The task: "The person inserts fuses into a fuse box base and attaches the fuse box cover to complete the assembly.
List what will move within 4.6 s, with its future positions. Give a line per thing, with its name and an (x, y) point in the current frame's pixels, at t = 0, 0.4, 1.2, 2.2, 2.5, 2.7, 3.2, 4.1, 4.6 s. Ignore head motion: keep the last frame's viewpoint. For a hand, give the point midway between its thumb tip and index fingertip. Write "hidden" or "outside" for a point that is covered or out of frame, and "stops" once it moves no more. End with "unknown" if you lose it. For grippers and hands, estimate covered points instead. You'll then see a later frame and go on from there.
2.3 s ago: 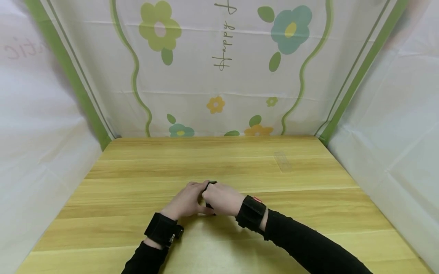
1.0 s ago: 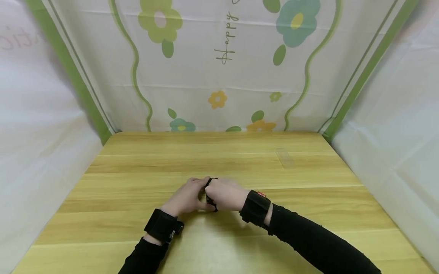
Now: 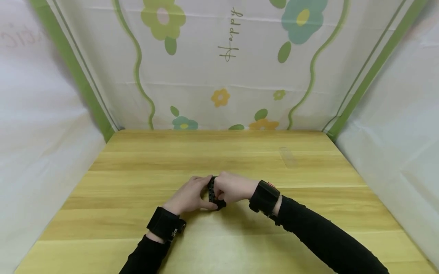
right hand: (221, 201) (220, 199) (213, 203) (212, 206) (212, 205) stops

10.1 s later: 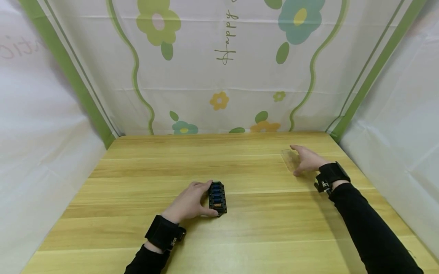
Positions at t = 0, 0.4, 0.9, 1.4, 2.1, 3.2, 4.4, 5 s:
clear plastic fuse box cover: (290, 160) (290, 160) (289, 159) (289, 159) (289, 160) (287, 161) (284, 163) (281, 164)
right hand: (293, 160) (292, 160) (291, 159) (291, 159) (291, 160) (288, 160) (286, 161) (282, 162)

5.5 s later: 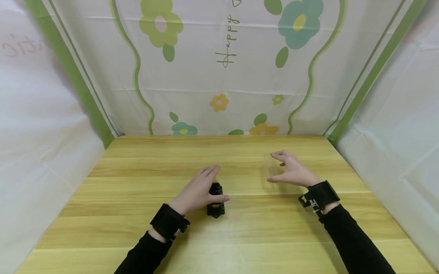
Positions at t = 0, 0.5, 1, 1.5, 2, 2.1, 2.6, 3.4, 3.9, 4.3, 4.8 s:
clear plastic fuse box cover: (271, 168) (260, 174) (250, 179) (243, 181) (239, 183) (238, 183) (230, 186) (216, 193) stops
right hand: (271, 167) (261, 173) (251, 179) (244, 181) (240, 184) (239, 184) (231, 187) (219, 194) stops

